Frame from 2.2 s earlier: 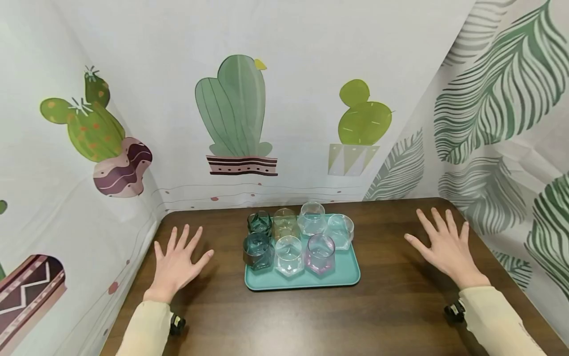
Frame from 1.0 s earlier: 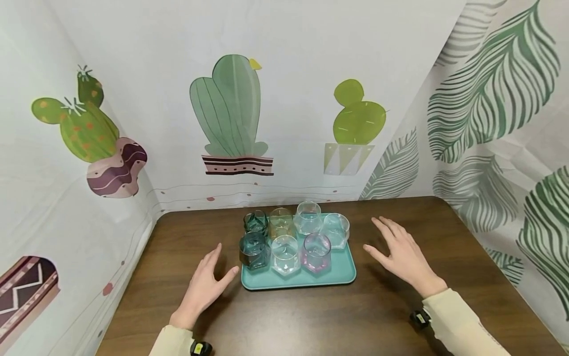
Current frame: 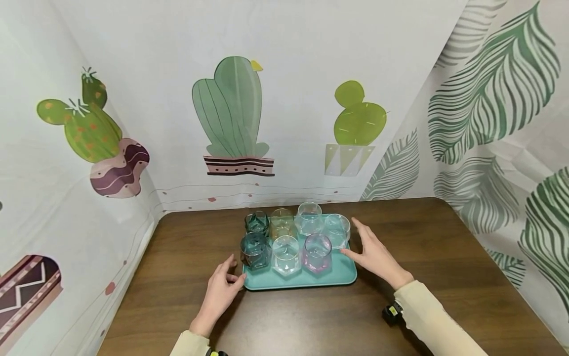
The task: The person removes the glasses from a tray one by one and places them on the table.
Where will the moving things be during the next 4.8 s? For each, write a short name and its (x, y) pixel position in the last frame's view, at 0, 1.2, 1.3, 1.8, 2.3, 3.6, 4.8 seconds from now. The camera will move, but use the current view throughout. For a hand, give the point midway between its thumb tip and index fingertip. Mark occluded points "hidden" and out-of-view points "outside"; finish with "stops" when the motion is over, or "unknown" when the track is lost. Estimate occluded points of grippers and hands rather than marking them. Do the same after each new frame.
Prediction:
clear faceted glass: (336, 231) (336, 231) (337, 231) (347, 223) (362, 216) (363, 204) (363, 202)
right hand: (349, 235) (338, 230) (337, 230) (349, 223) (366, 213) (368, 201) (375, 216)

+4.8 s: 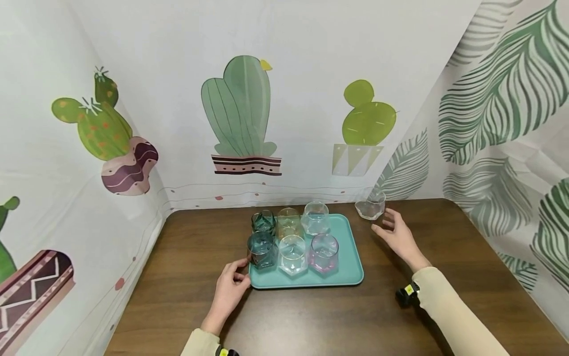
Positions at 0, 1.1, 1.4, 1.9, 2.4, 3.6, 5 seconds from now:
pink faceted glass: (324, 254) (324, 254) (324, 254) (324, 254) (324, 252) (338, 252) (394, 230)
right hand: (383, 217) (352, 244) (345, 248) (332, 254) (328, 250) (340, 249) (400, 228)

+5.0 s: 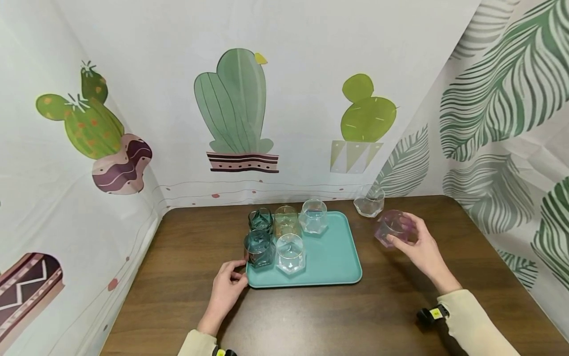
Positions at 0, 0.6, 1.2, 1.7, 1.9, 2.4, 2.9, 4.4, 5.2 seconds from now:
pink faceted glass: (393, 228) (405, 218) (406, 206) (405, 202) (403, 201) (399, 199) stops
right hand: (399, 227) (411, 214) (411, 201) (410, 196) (408, 195) (404, 193) (404, 194) (390, 225) (357, 242)

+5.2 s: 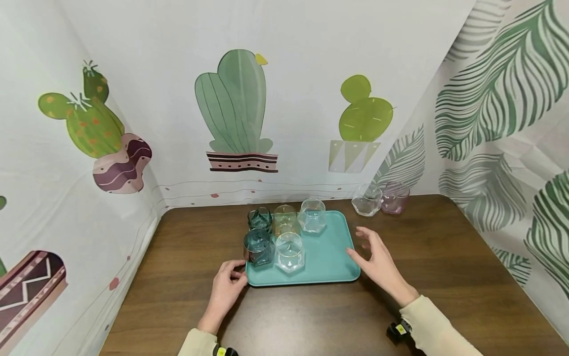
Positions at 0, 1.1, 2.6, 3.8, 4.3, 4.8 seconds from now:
clear gold-rimmed glass: (289, 252) (289, 252) (290, 252) (292, 254) (301, 256) (314, 257)
right hand: (355, 240) (314, 252) (291, 248) (292, 248) (300, 251) (315, 252)

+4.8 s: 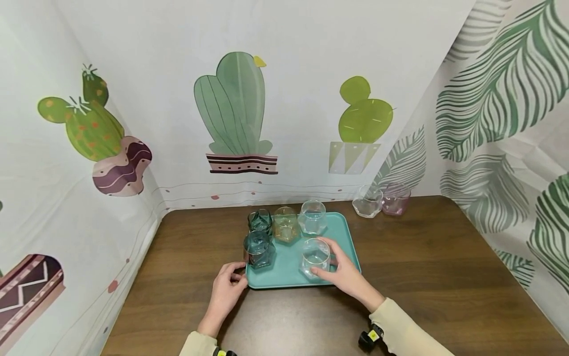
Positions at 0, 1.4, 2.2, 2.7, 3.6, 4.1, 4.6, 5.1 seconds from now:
clear gold-rimmed glass: (315, 259) (369, 242) (400, 232) (415, 225) (430, 213) (430, 207) (426, 201) (424, 199)
right hand: (315, 254) (373, 239) (406, 229) (422, 222) (437, 207) (440, 199) (435, 194) (433, 193)

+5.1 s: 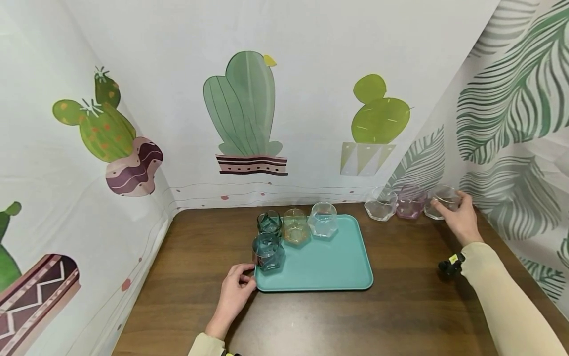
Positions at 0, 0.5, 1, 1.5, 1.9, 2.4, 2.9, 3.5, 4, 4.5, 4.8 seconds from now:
right hand: (451, 196) (452, 199) (457, 208) (454, 218) (446, 222) (425, 224) (399, 225) (372, 222) (357, 219) (343, 218) (337, 219)

